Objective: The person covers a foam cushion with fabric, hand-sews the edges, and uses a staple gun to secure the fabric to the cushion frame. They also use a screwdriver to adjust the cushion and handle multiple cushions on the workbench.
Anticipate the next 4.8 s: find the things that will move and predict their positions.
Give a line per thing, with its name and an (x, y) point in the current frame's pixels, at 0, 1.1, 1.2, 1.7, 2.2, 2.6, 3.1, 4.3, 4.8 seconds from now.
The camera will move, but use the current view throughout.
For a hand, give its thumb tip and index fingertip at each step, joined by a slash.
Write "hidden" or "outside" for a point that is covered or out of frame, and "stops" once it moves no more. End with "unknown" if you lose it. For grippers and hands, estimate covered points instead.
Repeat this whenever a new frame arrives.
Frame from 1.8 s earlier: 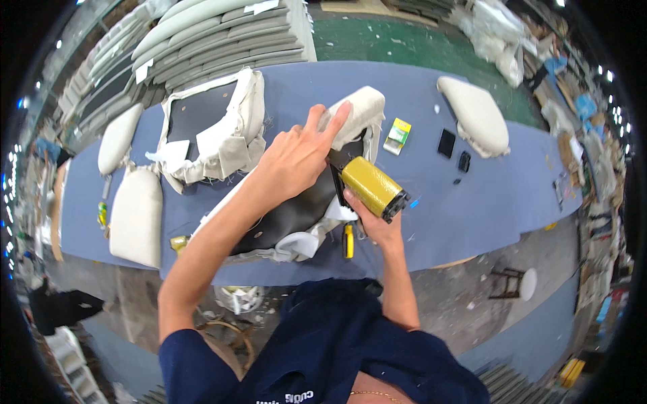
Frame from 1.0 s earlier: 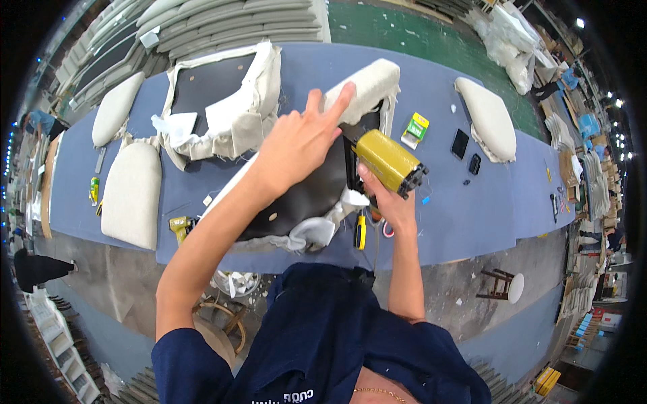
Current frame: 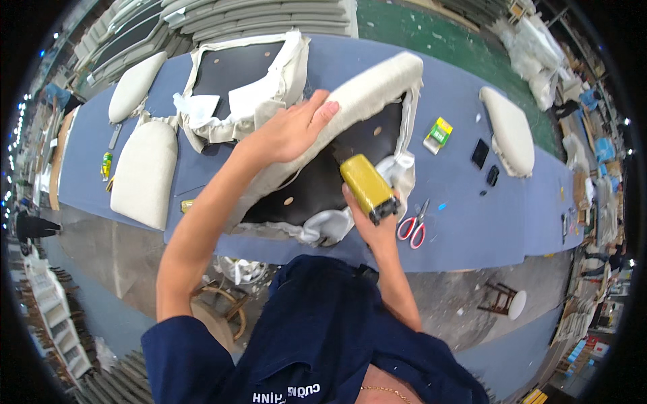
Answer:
beige fabric seat cushion with black backing: (329, 157) (336, 184) (338, 183) (322, 193) (294, 168) (307, 176) (290, 189) (280, 200) (281, 190)
yellow pneumatic staple gun with black grip: (366, 187) (399, 220) (404, 241) (381, 250) (331, 217) (329, 226) (341, 241) (334, 254) (307, 251)
left hand: (331, 106)/(323, 102) (340, 178)/(360, 120) (331, 138)/(352, 116) (306, 150)/(324, 151) (262, 190)/(254, 151) (262, 206)/(273, 153) (251, 203)/(262, 162) (248, 227)/(249, 183) (241, 239)/(225, 201)
right hand: (345, 190)/(351, 182) (366, 223)/(371, 215) (368, 242)/(374, 234) (355, 252)/(361, 237) (304, 238)/(311, 218) (317, 249)/(317, 223) (316, 254)/(322, 233) (305, 266)/(309, 248) (289, 266)/(287, 248)

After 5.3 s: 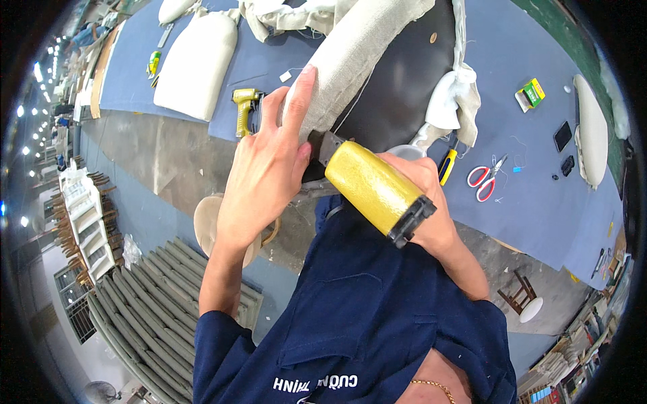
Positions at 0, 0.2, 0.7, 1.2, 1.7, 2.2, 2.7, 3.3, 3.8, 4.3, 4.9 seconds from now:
beige fabric seat cushion with black backing: (374, 81) (370, 79) (362, 83) (353, 87) (388, 44) (402, 39) (394, 33) (457, 33) (507, 65) (521, 90) (518, 97)
yellow pneumatic staple gun with black grip: (374, 188) (388, 182) (366, 180) (358, 202) (436, 148) (445, 147) (420, 157) (505, 167) (510, 195) (604, 168) (585, 179)
left hand: (303, 147)/(311, 73) (299, 135)/(296, 72) (290, 154)/(275, 98) (289, 170)/(289, 97) (283, 102)/(295, 88) (295, 91)/(313, 75) (300, 90)/(315, 71) (463, 151)/(452, 107) (548, 30)/(553, 35) unknown
right hand: (362, 201)/(362, 168) (363, 195)/(366, 169) (347, 196)/(346, 163) (346, 216)/(344, 182) (382, 170)/(388, 136) (395, 176)/(403, 136) (390, 177)/(397, 147) (496, 174)/(507, 166) (505, 192)/(509, 189) (591, 179)/(613, 153) (577, 196)/(601, 163)

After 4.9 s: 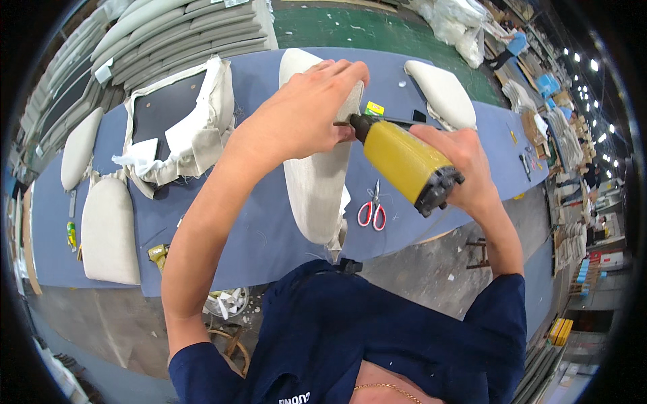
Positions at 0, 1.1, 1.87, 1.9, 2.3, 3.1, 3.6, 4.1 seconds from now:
beige fabric seat cushion with black backing: (318, 162) (339, 164) (301, 152) (297, 155) (264, 153) (329, 195) (355, 190) (353, 178)
yellow pneumatic staple gun with black grip: (404, 164) (379, 202) stops
left hand: (349, 131)/(363, 86) (271, 254)/(267, 228) (233, 153)/(209, 112) (265, 170)/(238, 109) (280, 205)/(244, 162) (299, 204)/(260, 138) (361, 158)/(340, 84) (363, 123)/(353, 87)
right hand: (412, 177)/(411, 139) (398, 137)/(384, 138) (332, 191)/(350, 158) (327, 193)/(348, 160) (262, 236)/(296, 169) (299, 111)/(293, 115) (327, 140)/(336, 117) (333, 147)/(360, 89)

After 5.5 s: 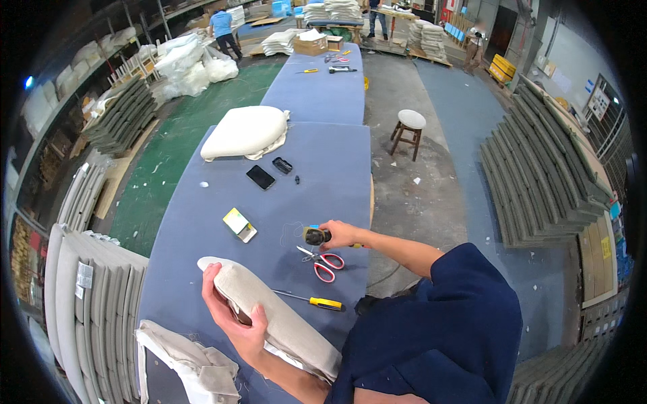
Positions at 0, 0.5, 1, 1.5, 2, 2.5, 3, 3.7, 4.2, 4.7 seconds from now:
beige fabric seat cushion with black backing: (271, 321) (282, 321) (273, 325) (270, 323) (276, 317) (267, 340) (251, 344) (297, 372) (303, 381) (326, 375)
yellow pneumatic staple gun with black grip: (319, 236) (344, 237) (332, 238) (311, 281) (307, 297) (329, 225) (343, 217) stops
left hand: (261, 302)/(213, 267) (254, 304)/(202, 270) (277, 292)/(230, 257) (268, 296)/(227, 256) (279, 296)/(234, 255) (261, 360)/(196, 330) (290, 395)/outside (347, 372)/(317, 397) (359, 383)/outside (294, 396)/outside
right hand: (323, 250)/(319, 236) (341, 257)/(345, 249) (338, 258)/(319, 234) (333, 292)/(292, 266) (339, 291)/(311, 274) (339, 244)/(334, 219) (332, 242)/(326, 237) (266, 259)/(264, 255) (231, 300)/(231, 313) (322, 287)/(327, 289)

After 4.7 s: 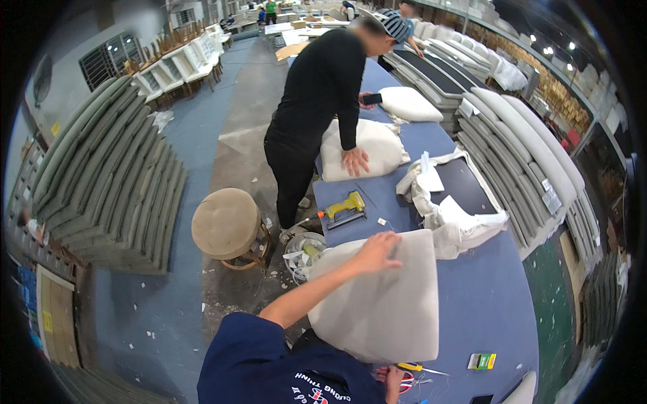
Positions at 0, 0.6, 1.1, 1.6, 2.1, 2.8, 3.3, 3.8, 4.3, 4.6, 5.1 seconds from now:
beige fabric seat cushion with black backing: (379, 298) (382, 298) (387, 299) (385, 303) (380, 301) (376, 299) (359, 293) (357, 316) (373, 303) (370, 306) (377, 301)
long metal upholstery needle: hidden hidden hidden hidden (450, 377) (422, 355) (392, 330) (411, 286) (427, 256) (422, 264) (418, 268)
left hand: (400, 268)/(396, 240) (359, 340)/(375, 321) (382, 318)/(401, 308) (388, 300)/(406, 291) (353, 307)/(366, 293) (333, 307)/(341, 297) (331, 244)/(326, 245) (322, 275)/(320, 262) (410, 240)/(413, 241) stops
right hand: (395, 361)/(388, 361) (381, 371)/(377, 372) (409, 380)/(406, 380) (412, 390)/(411, 391) (447, 375)/(446, 379) (471, 392)/(470, 395) (395, 322)/(396, 327) (405, 273)/(407, 270) (419, 247)/(421, 254) (411, 253)/(416, 258) (407, 257)/(411, 263)

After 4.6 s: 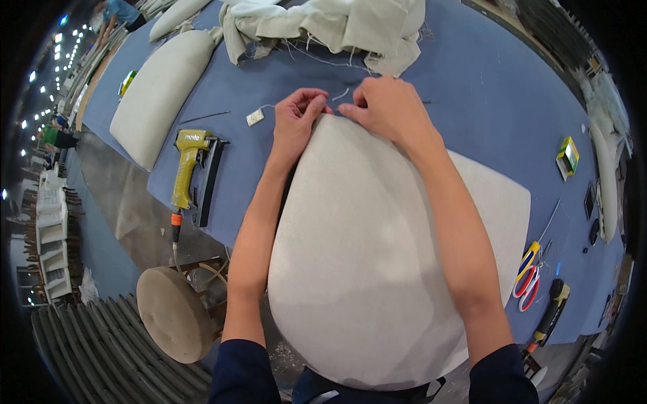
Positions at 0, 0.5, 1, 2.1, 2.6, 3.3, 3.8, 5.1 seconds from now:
beige fabric seat cushion with black backing: (384, 252) (386, 243) (382, 223) (377, 216) (380, 214) (379, 215) (376, 216) (382, 214)
long metal upholstery needle: (384, 104) (385, 118) (380, 100) (387, 122) (392, 118) (382, 114) (385, 119) (395, 131)
left hand: (322, 97)/(326, 95) (321, 98)/(325, 102) (331, 100)/(333, 106) (332, 102)/(332, 104) (330, 104)/(335, 109) (327, 101)/(326, 105) (326, 97)/(326, 105) (317, 99)/(321, 101)
right hand: (345, 110)/(363, 107) (348, 121)/(364, 123) (351, 102)/(369, 109) (345, 123)/(361, 129) (356, 122)/(369, 124) (347, 123)/(358, 125) (344, 120)/(361, 123) (354, 129)/(369, 132)

